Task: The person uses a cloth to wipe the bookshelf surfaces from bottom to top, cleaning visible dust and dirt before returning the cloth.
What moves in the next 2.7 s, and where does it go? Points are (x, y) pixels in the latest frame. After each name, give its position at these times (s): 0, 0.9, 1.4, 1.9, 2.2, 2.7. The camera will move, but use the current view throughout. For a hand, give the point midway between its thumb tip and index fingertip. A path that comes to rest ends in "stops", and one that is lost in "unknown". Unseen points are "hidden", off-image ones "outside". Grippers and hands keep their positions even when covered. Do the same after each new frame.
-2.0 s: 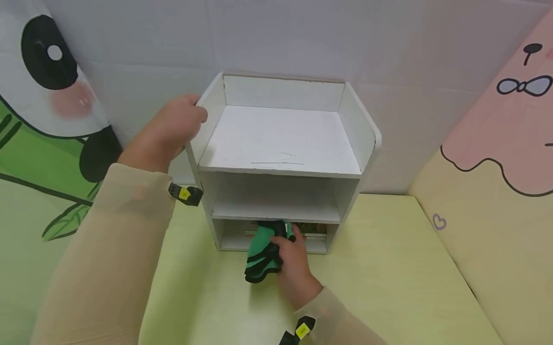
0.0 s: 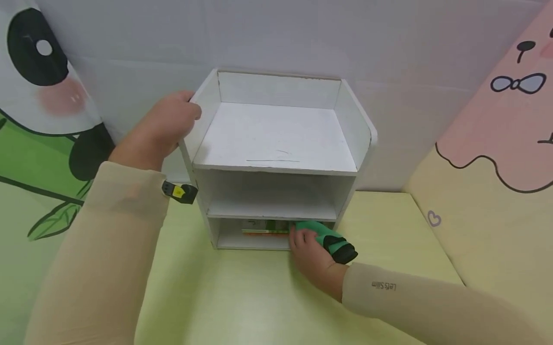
green cloth with black trim: (328, 240) (342, 241) (328, 232) (321, 232) (321, 232) hidden
right hand: (291, 242) (303, 233) (300, 243) (299, 250) (295, 250) unknown

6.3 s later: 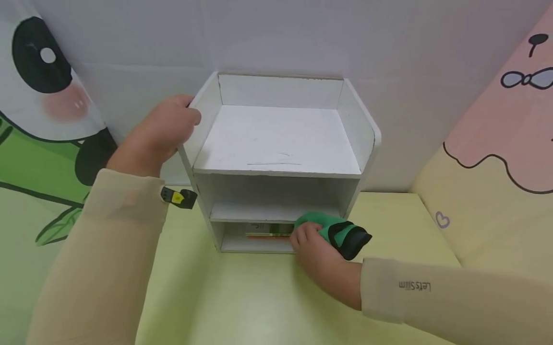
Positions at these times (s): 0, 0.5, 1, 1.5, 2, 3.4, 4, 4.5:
green cloth with black trim: (336, 232) (352, 233) (366, 235) (377, 238) (370, 235) (339, 201) (313, 189) (314, 191)
right hand: (299, 244) (314, 242) (328, 244) (339, 247) (322, 239) (298, 192) (294, 207) (298, 210)

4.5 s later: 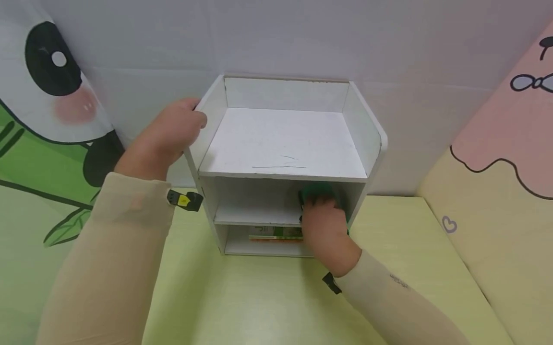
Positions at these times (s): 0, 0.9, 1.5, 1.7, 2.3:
green cloth with black trim: (320, 194) (283, 198) (248, 200) (244, 197) hidden
right hand: (303, 213) (260, 217) (221, 215) (221, 215) unknown

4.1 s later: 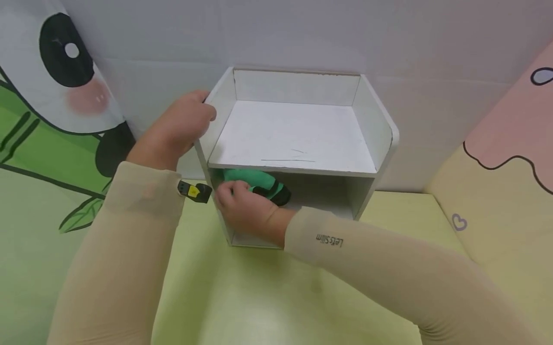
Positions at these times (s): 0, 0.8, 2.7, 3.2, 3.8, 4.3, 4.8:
green cloth with black trim: (257, 184) (291, 187) hidden hidden (365, 193) (348, 187) (335, 190)
right hand: (229, 193) (262, 193) unknown

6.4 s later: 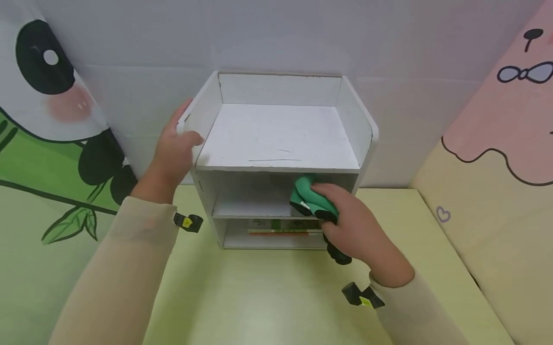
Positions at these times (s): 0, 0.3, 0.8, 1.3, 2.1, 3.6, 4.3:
green cloth with black trim: (311, 198) (339, 195) (336, 173) (333, 169) (268, 170) (204, 164) hidden
right hand: (314, 203) (342, 195) (339, 177) (335, 173) (272, 174) (212, 167) unknown

